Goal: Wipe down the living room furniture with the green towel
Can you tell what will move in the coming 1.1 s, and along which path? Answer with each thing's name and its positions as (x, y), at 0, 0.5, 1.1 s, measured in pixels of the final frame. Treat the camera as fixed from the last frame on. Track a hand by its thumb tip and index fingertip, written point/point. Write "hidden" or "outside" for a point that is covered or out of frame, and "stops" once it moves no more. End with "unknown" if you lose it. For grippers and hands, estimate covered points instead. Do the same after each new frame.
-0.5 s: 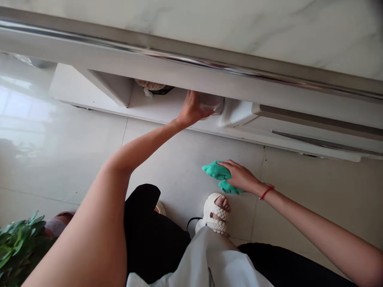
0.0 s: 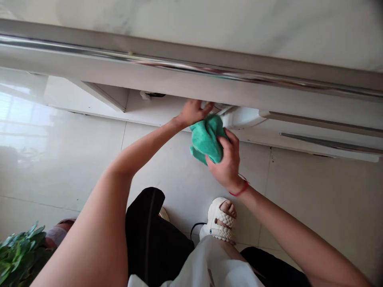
green towel: (208, 139) (186, 107) (166, 112)
small white bottle: (144, 96) (144, 96) (138, 101)
right hand: (204, 149)/(207, 133) (173, 104)/(176, 95) (151, 116)/(155, 108)

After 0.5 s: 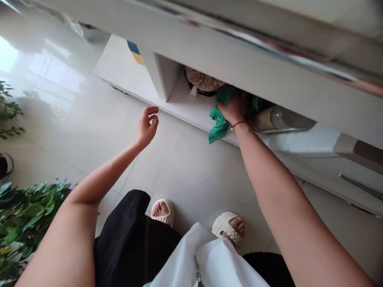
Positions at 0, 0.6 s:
green towel: (227, 112) (206, 111)
small white bottle: (194, 91) (186, 93)
left hand: (158, 116)/(158, 110) (192, 94)/(185, 92)
right hand: (215, 104)/(221, 96) (189, 111)/(195, 104)

